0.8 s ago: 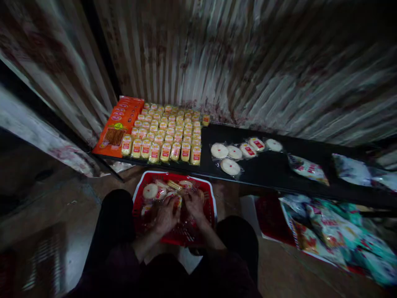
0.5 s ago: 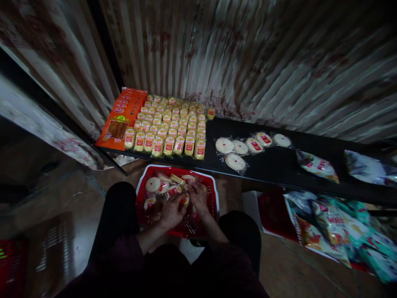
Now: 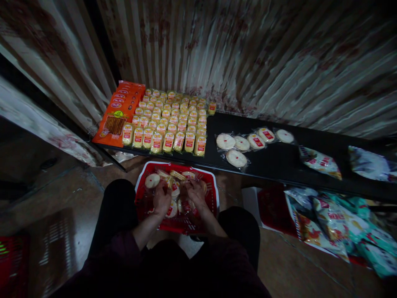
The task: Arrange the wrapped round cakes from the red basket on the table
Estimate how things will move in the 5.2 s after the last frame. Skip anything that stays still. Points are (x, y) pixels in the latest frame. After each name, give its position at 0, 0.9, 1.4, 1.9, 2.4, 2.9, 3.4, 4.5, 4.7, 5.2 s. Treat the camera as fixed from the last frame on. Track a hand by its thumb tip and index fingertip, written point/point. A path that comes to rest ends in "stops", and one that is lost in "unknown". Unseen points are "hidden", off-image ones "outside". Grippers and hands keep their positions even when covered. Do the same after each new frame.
yellow wrapped cake with red label: (174, 190) (178, 189) (174, 192) (180, 198) (179, 198) (179, 200) (181, 196) (178, 201) stops
left hand: (169, 188)/(166, 181) (178, 195)/(174, 183) (176, 194)/(171, 186) (178, 189)/(175, 186) (176, 188)/(174, 188) (178, 188)/(176, 187) (178, 193)/(175, 188) (180, 197)/(179, 192) (179, 198)/(178, 193) (177, 196)/(176, 195)
right hand: (187, 181)/(184, 179) (184, 188)/(183, 181) (177, 203)/(177, 192) (186, 204)/(183, 194) (184, 206)/(182, 197) (183, 204)/(180, 197) (186, 202)/(186, 193) (185, 205)/(184, 198) stops

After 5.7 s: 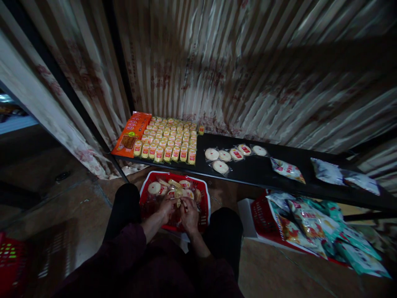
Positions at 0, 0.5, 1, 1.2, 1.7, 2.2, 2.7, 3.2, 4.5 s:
yellow wrapped cake with red label: (178, 201) (181, 199) (182, 197) (180, 196) (179, 174) (177, 157) (177, 156) (177, 155) (178, 152)
right hand: (184, 205)/(180, 199) (179, 205)/(181, 198) (183, 203)/(183, 198) (181, 201)/(183, 195) (180, 181)/(182, 177) (178, 164)/(180, 160) (179, 164)/(181, 160) (180, 164)/(180, 160) (190, 157)/(196, 148)

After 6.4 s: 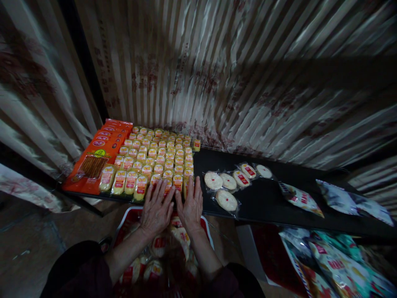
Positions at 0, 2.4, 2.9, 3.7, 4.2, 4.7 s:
yellow wrapped cake with red label: (197, 145) (209, 151) (201, 203) (190, 191) (190, 190) (190, 186)
right hand: (179, 191)/(190, 177) (214, 158)/(209, 156) (208, 215)/(201, 203) (185, 209)/(182, 195) (187, 210)/(183, 196) (185, 207)/(186, 192)

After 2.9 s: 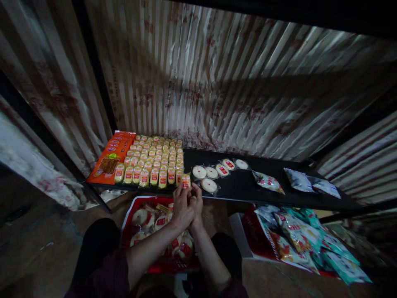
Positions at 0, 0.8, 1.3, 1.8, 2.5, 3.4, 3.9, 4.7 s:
yellow wrapped cake with red label: (185, 181) (180, 177) stops
left hand: (188, 198)/(192, 189) (173, 191)/(174, 183) (174, 195)/(174, 184) (170, 198)/(177, 187) (169, 190)/(175, 182) (171, 189)/(176, 178) stops
right hand: (191, 190)/(188, 184) (176, 189)/(174, 181) (178, 190)/(175, 181) (177, 188)/(177, 178) (177, 182)/(181, 171) stops

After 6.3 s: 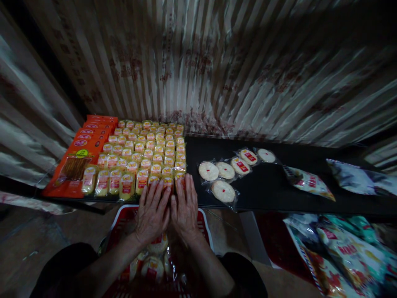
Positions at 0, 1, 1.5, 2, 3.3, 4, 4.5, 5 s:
yellow wrapped cake with red label: hidden hidden hidden hidden (160, 219) (155, 226) (151, 231) (151, 248)
left hand: (167, 206)/(171, 189) (170, 234)/(183, 219) (156, 261)/(168, 240) (139, 253)/(141, 239) (149, 262)/(157, 247) (153, 243)/(152, 230) (148, 239)/(147, 234) (143, 242)/(145, 242)
right hand: (174, 198)/(179, 181) (181, 224)/(182, 204) (175, 251)/(172, 232) (173, 251)/(171, 236) (168, 230)/(167, 224) unknown

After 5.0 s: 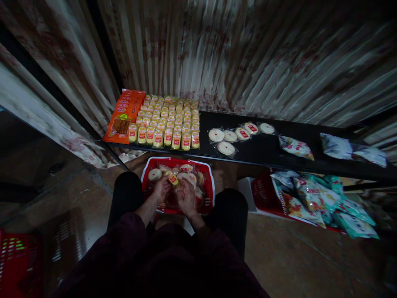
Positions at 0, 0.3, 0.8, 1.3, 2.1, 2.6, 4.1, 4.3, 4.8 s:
yellow wrapped cake with red label: (174, 180) (176, 186) (175, 181) (166, 165) (142, 145) (140, 141) (140, 132) stops
left hand: (169, 176)/(170, 178) (173, 182)/(173, 183) (177, 185)/(175, 179) (164, 170)/(165, 162) (141, 152)/(139, 143) (140, 148)/(137, 140) (132, 138)/(125, 130) (135, 139)/(127, 131) (136, 138)/(129, 128)
right hand: (180, 190)/(179, 180) (181, 191)/(182, 183) (180, 188)/(180, 185) (170, 172)/(171, 171) (147, 155)/(146, 147) (144, 157)/(143, 144) (147, 148)/(148, 134) stops

